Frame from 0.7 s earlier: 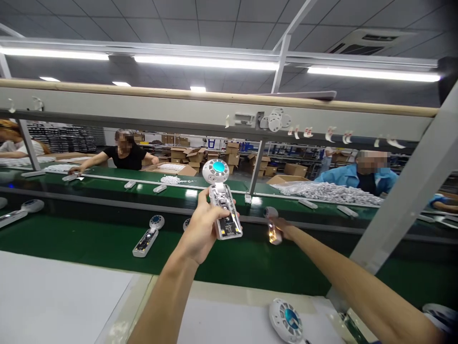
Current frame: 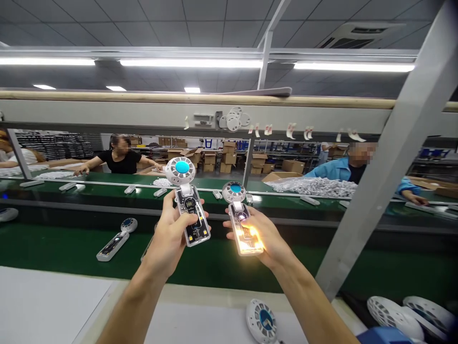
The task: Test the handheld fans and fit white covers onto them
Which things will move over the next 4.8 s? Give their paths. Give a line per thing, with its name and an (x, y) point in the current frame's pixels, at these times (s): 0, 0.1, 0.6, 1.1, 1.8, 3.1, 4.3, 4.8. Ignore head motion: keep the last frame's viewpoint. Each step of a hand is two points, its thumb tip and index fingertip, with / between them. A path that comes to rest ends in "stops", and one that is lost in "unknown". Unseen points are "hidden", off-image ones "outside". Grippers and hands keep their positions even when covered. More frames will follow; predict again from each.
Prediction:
white handheld fan: (188, 203) (192, 204) (204, 210) (211, 212) (210, 210) (209, 210) (177, 219) (198, 213)
white handheld fan: (242, 220) (245, 218) (254, 216) (255, 213) (249, 211) (251, 211) hidden (243, 218)
left hand: (201, 214)/(188, 191) (205, 215)/(192, 193) (217, 221)/(203, 199) (226, 227)/(211, 202) (220, 226)/(209, 196) (219, 225)/(209, 199) (191, 206)/(187, 211) (209, 218)/(197, 204)
right hand: (237, 218)/(234, 208) (240, 218)/(237, 202) (250, 217)/(243, 195) (254, 226)/(247, 189) (246, 229)/(245, 189) (247, 225)/(244, 189) unknown

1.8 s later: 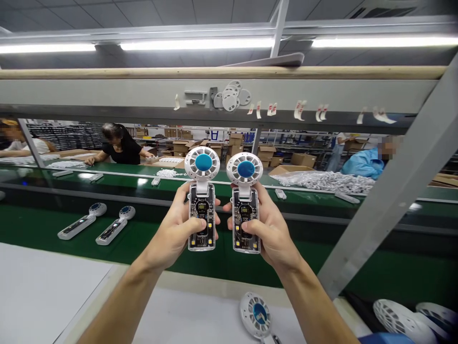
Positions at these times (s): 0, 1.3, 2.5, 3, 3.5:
white handheld fan: (202, 200) (202, 200) (169, 208) (192, 203) (194, 241)
white handheld fan: (245, 203) (248, 202) hidden (241, 210) (232, 236)
left hand: (211, 217)/(203, 186) (211, 216)/(203, 189) (184, 196)/(180, 201) (203, 209)/(191, 194) (204, 231)/(203, 214)

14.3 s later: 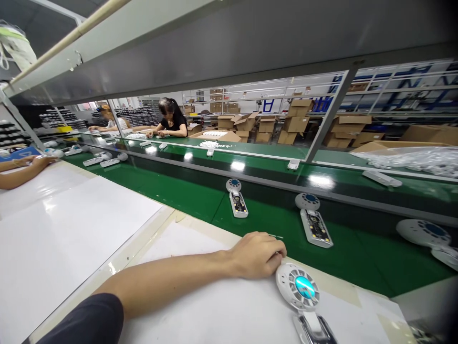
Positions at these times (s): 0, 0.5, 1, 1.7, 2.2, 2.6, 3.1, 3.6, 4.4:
white handheld fan: (236, 198) (236, 198) (212, 190) (222, 169) (236, 133) (233, 129) (234, 135) (237, 142) (234, 143)
white handheld fan: (313, 220) (313, 220) (313, 220) (269, 176) hidden hidden (317, 105) (312, 115) (307, 126)
left hand: (282, 258)/(283, 260) (281, 254)/(283, 256) (217, 190)/(211, 187) (229, 173)/(230, 173) (249, 169)/(240, 141) (247, 168)/(237, 136) (247, 169)/(237, 139) (248, 172)/(238, 135) (247, 166)/(239, 139)

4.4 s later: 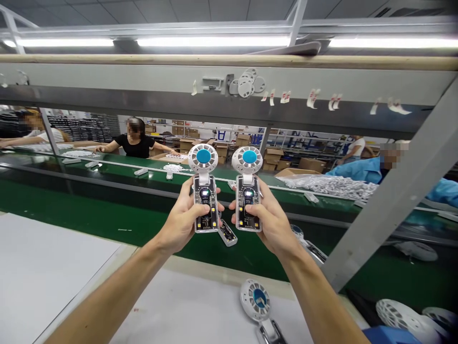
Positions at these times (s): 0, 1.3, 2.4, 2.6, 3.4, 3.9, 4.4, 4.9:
white handheld fan: (205, 189) (182, 202) (188, 229) stops
white handheld fan: (248, 189) (336, 206) (226, 233) stops
white handheld fan: (225, 229) hidden hidden (170, 208) (228, 175) (234, 180) (233, 180) (228, 178)
white handheld fan: (309, 247) (309, 247) (245, 238) (250, 219) (288, 181) (283, 184) (275, 185) (275, 185)
left hand: (214, 206)/(206, 180) (203, 195)/(194, 196) unknown
right hand: (245, 205)/(245, 177) (285, 204)/(285, 195) (241, 237)/(244, 238) (241, 217)/(242, 220) (280, 200)/(282, 168) (275, 201)/(277, 169) (269, 204)/(270, 169) (266, 208)/(268, 169)

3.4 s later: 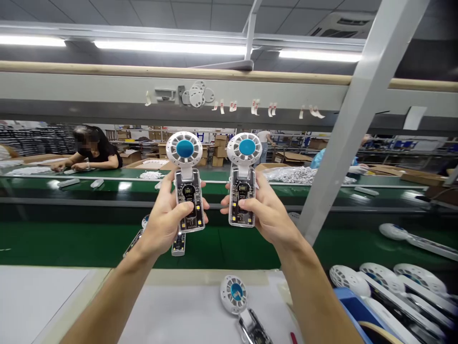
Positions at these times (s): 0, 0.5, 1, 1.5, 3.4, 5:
white handheld fan: (188, 183) (194, 186) (193, 186) (188, 185) (151, 200) (144, 230)
white handheld fan: (243, 181) (240, 183) (233, 185) (234, 186) (273, 202) (218, 236)
left hand: (200, 200)/(186, 171) (204, 204)/(193, 175) (203, 204)/(192, 173) (202, 209)/(189, 172) (180, 190)/(167, 188) (199, 215)/(197, 207)
right hand: (237, 199)/(240, 169) (233, 201)/(237, 170) (229, 204)/(231, 171) (228, 208)/(230, 171) (251, 193)/(258, 195) (244, 207)/(247, 204)

